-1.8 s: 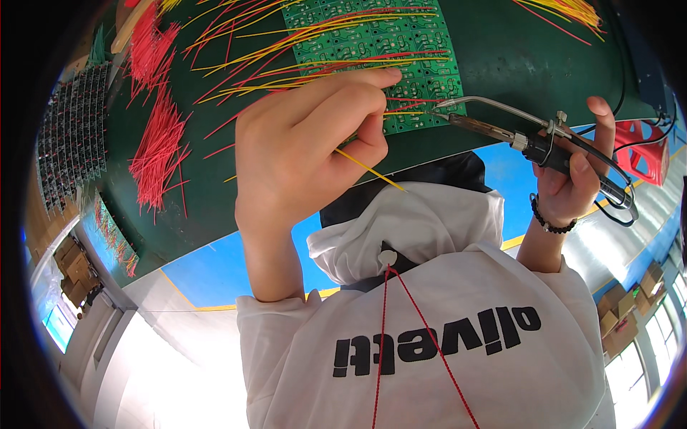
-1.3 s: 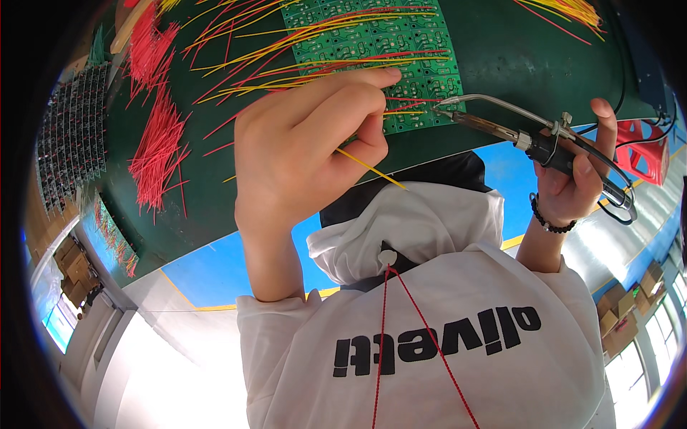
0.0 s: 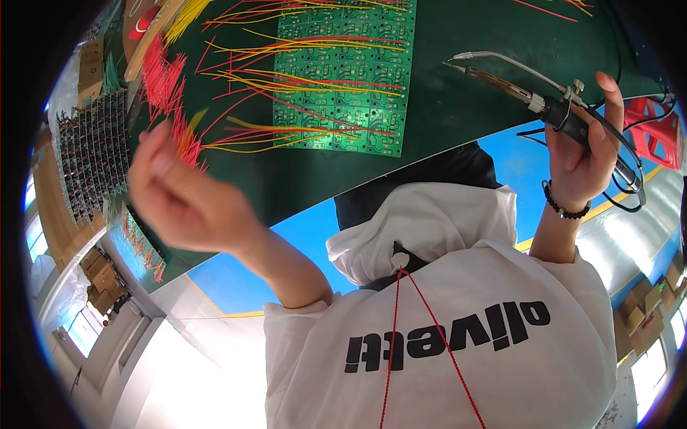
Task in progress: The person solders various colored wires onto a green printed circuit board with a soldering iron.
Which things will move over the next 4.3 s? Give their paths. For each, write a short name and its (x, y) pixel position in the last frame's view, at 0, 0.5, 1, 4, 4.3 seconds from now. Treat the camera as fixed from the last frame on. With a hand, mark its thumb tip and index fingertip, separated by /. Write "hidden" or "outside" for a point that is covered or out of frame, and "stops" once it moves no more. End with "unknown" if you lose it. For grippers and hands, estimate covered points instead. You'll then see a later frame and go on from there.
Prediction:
soldering iron with solder feed tube: (560, 117) (565, 113) (578, 103) (559, 139) (559, 139)
green circuit board with red and yellow wires: (343, 70) (351, 60) (359, 52) (352, 43) (352, 43)
single yellow wire: (191, 129) (369, 149) (419, 147) (425, 108) hidden
left hand: (173, 140)/(172, 119) (369, 146)/(372, 105) (393, 136)/(399, 126) (396, 104)/(402, 104) unknown
right hand: (600, 123)/(589, 66) (602, 121)/(591, 67) (615, 116)/(601, 61) (595, 148)/(587, 78) (595, 152)/(589, 83)

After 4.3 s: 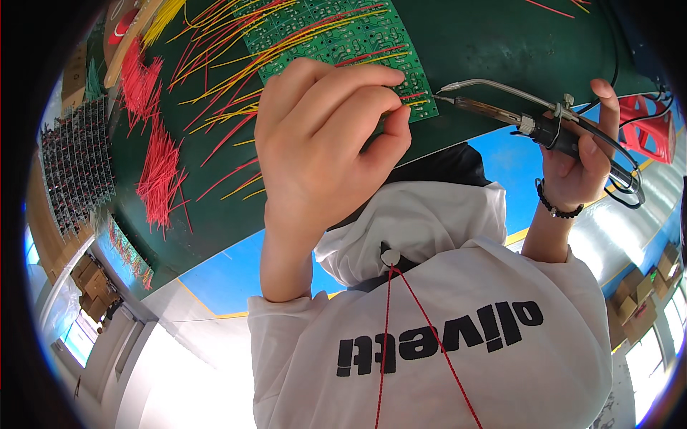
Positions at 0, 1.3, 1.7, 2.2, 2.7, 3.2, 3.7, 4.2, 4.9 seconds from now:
soldering iron with solder feed tube: (553, 135) (555, 63) (550, 59) (556, 64) (575, 55) (466, 29) (449, 30) (443, 23) (522, 12)
right hand: (592, 149)/(586, 78) (555, 58)/(587, 41) (550, 56)/(583, 39) (554, 60)/(587, 44) (596, 64)/(613, 40) (513, 37)/outside (496, 30)/outside (488, 23)/outside (559, 25)/outside

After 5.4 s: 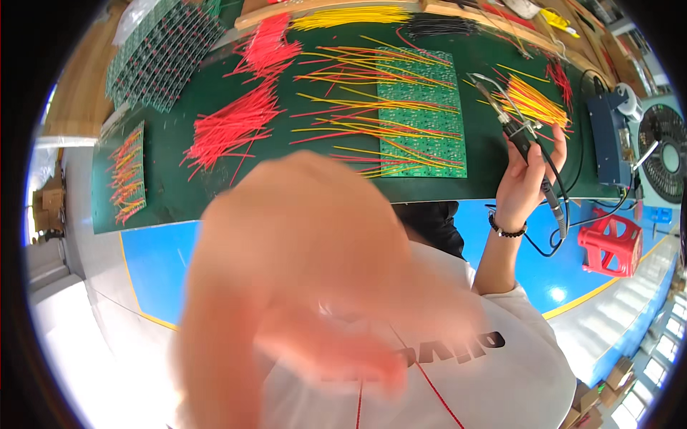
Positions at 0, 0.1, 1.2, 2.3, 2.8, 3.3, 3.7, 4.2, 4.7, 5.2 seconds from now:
soldering iron with solder feed tube: (520, 139) (518, 142) (523, 150) (521, 146) (524, 146) (523, 56) (488, 64) (475, 72) (478, 79) (505, 71)
bundle of black wires: hidden hidden (456, 3) outside (290, 27) (351, 41) (358, 75) (364, 102) (358, 70) (358, 77)
left hand: (396, 302)/(426, 283) (399, 153)/(412, 147) (450, 11)/(440, 7) outside/(380, 0) (309, 30)/(323, 28) (370, 49)/(370, 46) (367, 72)/(370, 63) (369, 98)/(376, 90) (366, 68)/(368, 59) (367, 74)/(368, 65)
right hand: (536, 146)/(555, 127) (538, 148)/(559, 132) (531, 157)/(560, 146) (531, 154)/(559, 143) (543, 152)/(565, 139) (531, 60)/(539, 35) (502, 60)/(497, 39) (495, 68)/(487, 46) (497, 73)/(487, 50) (518, 72)/(516, 55)

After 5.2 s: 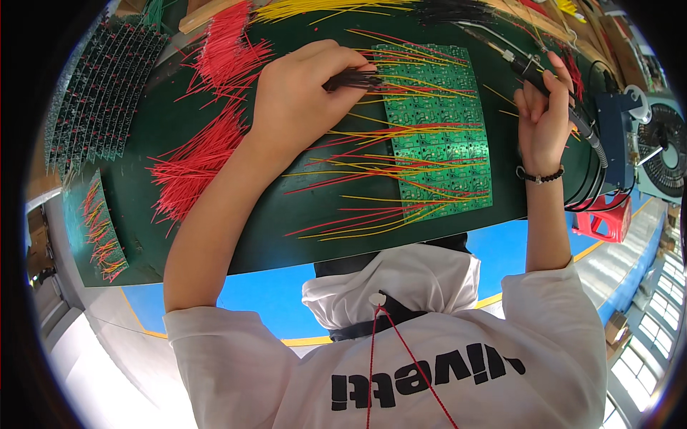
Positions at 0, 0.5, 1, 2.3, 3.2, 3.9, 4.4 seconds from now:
soldering iron with solder feed tube: (530, 71) (535, 74) (498, 83) (492, 87) hidden hidden hidden
bundle of black wires: (350, 79) (354, 84) (352, 81) (351, 82) (351, 84) (354, 89) (355, 93)
right hand: (547, 76)/(545, 53) (550, 73)/(552, 59) (524, 78)/(513, 50) (516, 83)/(505, 50) unknown

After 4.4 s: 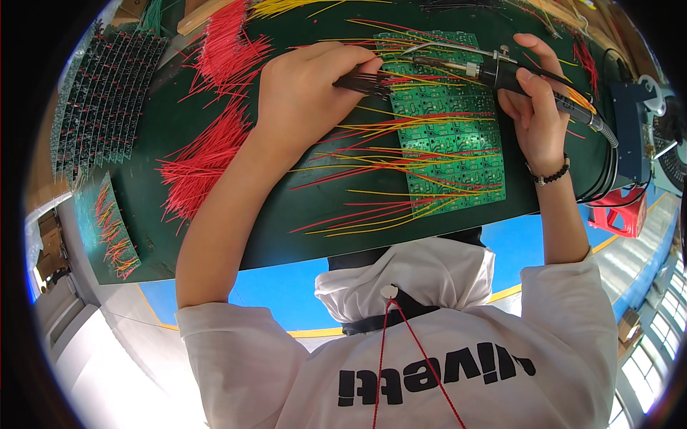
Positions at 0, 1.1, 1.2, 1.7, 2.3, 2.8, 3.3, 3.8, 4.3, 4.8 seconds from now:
soldering iron with solder feed tube: hidden (516, 66) (520, 65) (525, 66) (524, 63) (540, 70) (557, 74) (549, 75) (521, 79) (517, 79)
bundle of black wires: (359, 84) (334, 49) (310, 39) (269, 28) (298, 39) (351, 29) (365, 57) (368, 60) stops
left hand: (376, 67)/(367, 60) (343, 45)/(351, 31) (324, 32)/(333, 23) (291, 24)/(293, 31) (351, 28)/(344, 25) (393, 29)/(387, 24) (389, 51)/(391, 36) (389, 59)/(396, 41) (384, 54)/(393, 41) (382, 57)/(392, 44)

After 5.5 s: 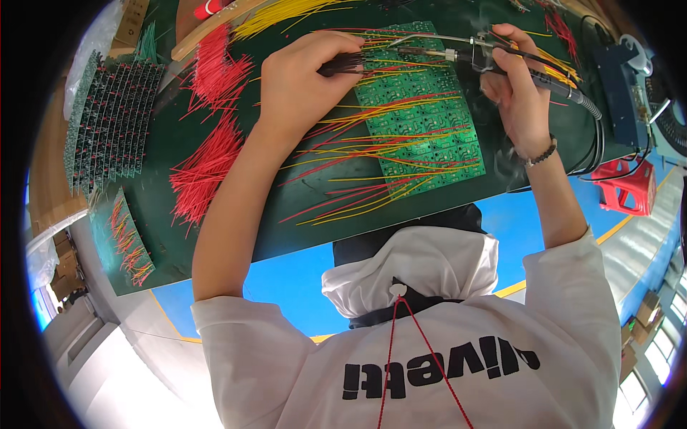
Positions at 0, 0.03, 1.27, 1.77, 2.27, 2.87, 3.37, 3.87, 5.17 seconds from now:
green circuit board with red and yellow wires: (418, 107) (418, 107) (418, 107) (418, 107) (418, 107) (418, 107) (413, 106) (412, 104) (422, 125)
bundle of black wires: (339, 64) (339, 65) (340, 65) hidden hidden (331, 40) (334, 52) (331, 63) (361, 57)
right hand: (500, 53)/(493, 29) (500, 53)/(492, 29) (501, 53)/(494, 29) (499, 52)/(491, 31) (503, 52)/(494, 30) (503, 51)/(498, 30) (508, 52)/(509, 35) (509, 52)/(510, 35) (500, 63)/(500, 44)

